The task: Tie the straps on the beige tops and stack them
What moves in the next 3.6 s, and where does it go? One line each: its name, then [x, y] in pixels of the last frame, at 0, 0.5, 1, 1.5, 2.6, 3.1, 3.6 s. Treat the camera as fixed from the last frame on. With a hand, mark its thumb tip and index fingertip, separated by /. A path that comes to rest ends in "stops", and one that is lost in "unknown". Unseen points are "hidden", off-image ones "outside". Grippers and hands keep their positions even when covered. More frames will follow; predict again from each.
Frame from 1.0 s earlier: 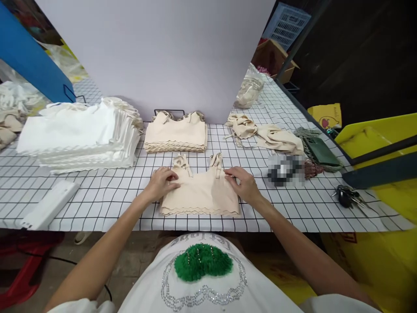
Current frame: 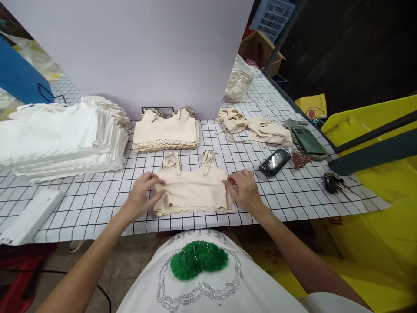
beige top with straps: [233, 120] [233, 120] [233, 120] [242, 100] [206, 144] [200, 166] [219, 128]
left hand: [164, 190]/[164, 185] [163, 199]/[167, 198] [165, 201]/[163, 184] [161, 200]/[159, 185] [184, 105]/[182, 133] [212, 115]/[219, 127] [220, 165]/[213, 162]
right hand: [223, 181]/[227, 183] [224, 185]/[227, 182] [240, 138]/[233, 135] [255, 71]/[254, 85] [228, 79]/[226, 95] [202, 137]/[197, 138] [258, 64]/[223, 103]

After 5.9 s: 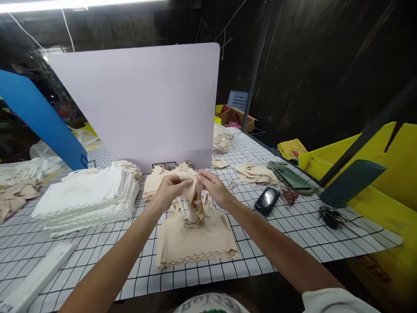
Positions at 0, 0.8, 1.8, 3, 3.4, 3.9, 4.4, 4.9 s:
beige top with straps: [193, 196] [185, 187] [192, 191] [184, 183] [186, 172] [184, 178] [190, 206] [192, 222]
right hand: [194, 175]/[198, 182] [186, 176]/[186, 175] [184, 180]/[183, 173] [201, 168]/[205, 167] [220, 144]/[224, 149] [215, 163]/[221, 163] [221, 202]/[217, 204] [231, 241]/[222, 241]

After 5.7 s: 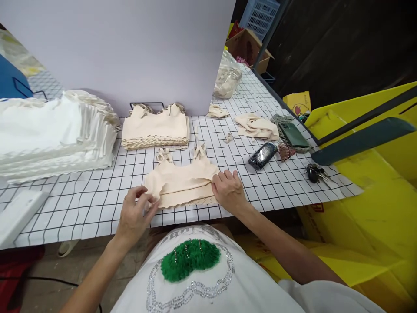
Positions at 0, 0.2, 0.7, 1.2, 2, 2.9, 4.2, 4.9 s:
beige top with straps: [182, 177] [183, 178] [185, 183] [182, 188] [185, 183] [186, 189] stops
left hand: [155, 200]/[153, 201] [158, 197]/[156, 193] [155, 200]/[157, 198] [155, 151]/[154, 155] [161, 150]/[164, 152] [171, 165]/[171, 167] [169, 178]/[167, 179] [168, 178]/[167, 181]
right hand: [213, 180]/[215, 183] [217, 180]/[217, 186] [217, 193]/[222, 197] [169, 174]/[169, 173] [168, 157]/[172, 158] [169, 160]/[178, 161] [169, 171]/[169, 174] [167, 174]/[168, 177]

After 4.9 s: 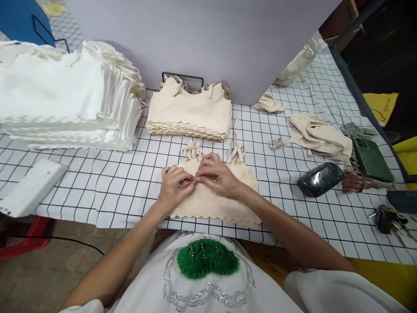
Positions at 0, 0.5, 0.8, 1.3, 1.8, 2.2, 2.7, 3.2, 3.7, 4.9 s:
beige top with straps: [212, 200] [212, 200] [211, 200] [214, 196] [217, 195] [210, 193] [219, 197] [234, 208] [234, 211] [227, 197]
left hand: [193, 180]/[193, 184] [194, 181]/[193, 184] [194, 181]/[193, 184] [195, 181]/[194, 185] [189, 176]/[188, 171] [217, 163]/[216, 160] [248, 127]/[244, 126] [255, 171]/[247, 177] [259, 190]/[246, 192] [236, 184]/[232, 178]
right hand: [195, 177]/[196, 180] [195, 176]/[196, 180] [196, 176]/[197, 181] [199, 167]/[206, 170] [207, 130]/[201, 128] [246, 135]/[245, 140] [243, 140]/[235, 143] [259, 157]/[255, 160] [246, 185]/[235, 171] [254, 171]/[254, 175]

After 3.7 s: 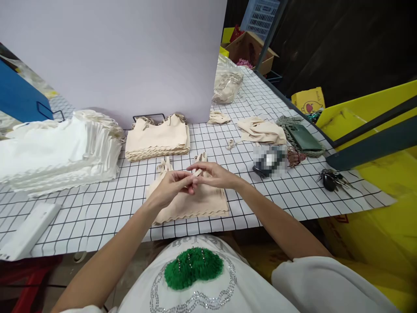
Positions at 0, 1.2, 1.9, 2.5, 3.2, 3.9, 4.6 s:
left hand: [198, 177]/[198, 184] [202, 184]/[198, 180] [199, 184]/[197, 186] [197, 182]/[194, 187] [199, 184]/[192, 186] [199, 187]/[194, 189] [192, 208]/[190, 186]
right hand: [195, 178]/[189, 171] [205, 168]/[206, 171] [199, 178]/[199, 182] [197, 177]/[197, 180] [196, 152]/[197, 151] [198, 153]/[197, 158] [197, 198]/[190, 178]

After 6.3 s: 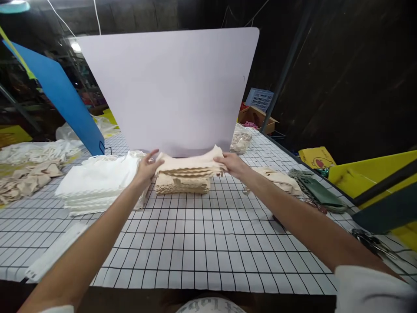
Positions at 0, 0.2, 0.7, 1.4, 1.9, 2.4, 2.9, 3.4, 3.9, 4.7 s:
beige top with straps: [189, 162] [184, 151] [185, 168] [183, 172] stops
small stack of beige tops: [190, 169] [185, 159] [185, 175] [182, 183] stops
beige top with straps: [277, 180] [277, 180] [277, 180] [266, 176] [232, 186] [227, 204] [217, 202] [229, 215] [203, 220] [218, 208]
crumpled beige top: hidden hidden hidden hidden [285, 183] [285, 183] [285, 183] [285, 183] [282, 185] [275, 190]
left hand: [165, 160]/[159, 150] [161, 152]/[158, 144] [164, 170]/[160, 165] [176, 183]/[170, 170] [219, 192]/[213, 173] [209, 189]/[206, 198] [206, 204]/[202, 213] [230, 210]/[225, 205] [211, 200]/[206, 192] [206, 209]/[200, 212]
right hand: [212, 161]/[213, 158] [203, 151]/[204, 150] [200, 170]/[203, 170] [257, 176]/[259, 174] [228, 170]/[231, 176] [235, 193]/[235, 197] [245, 188]/[243, 191] [225, 194]/[220, 197] unknown

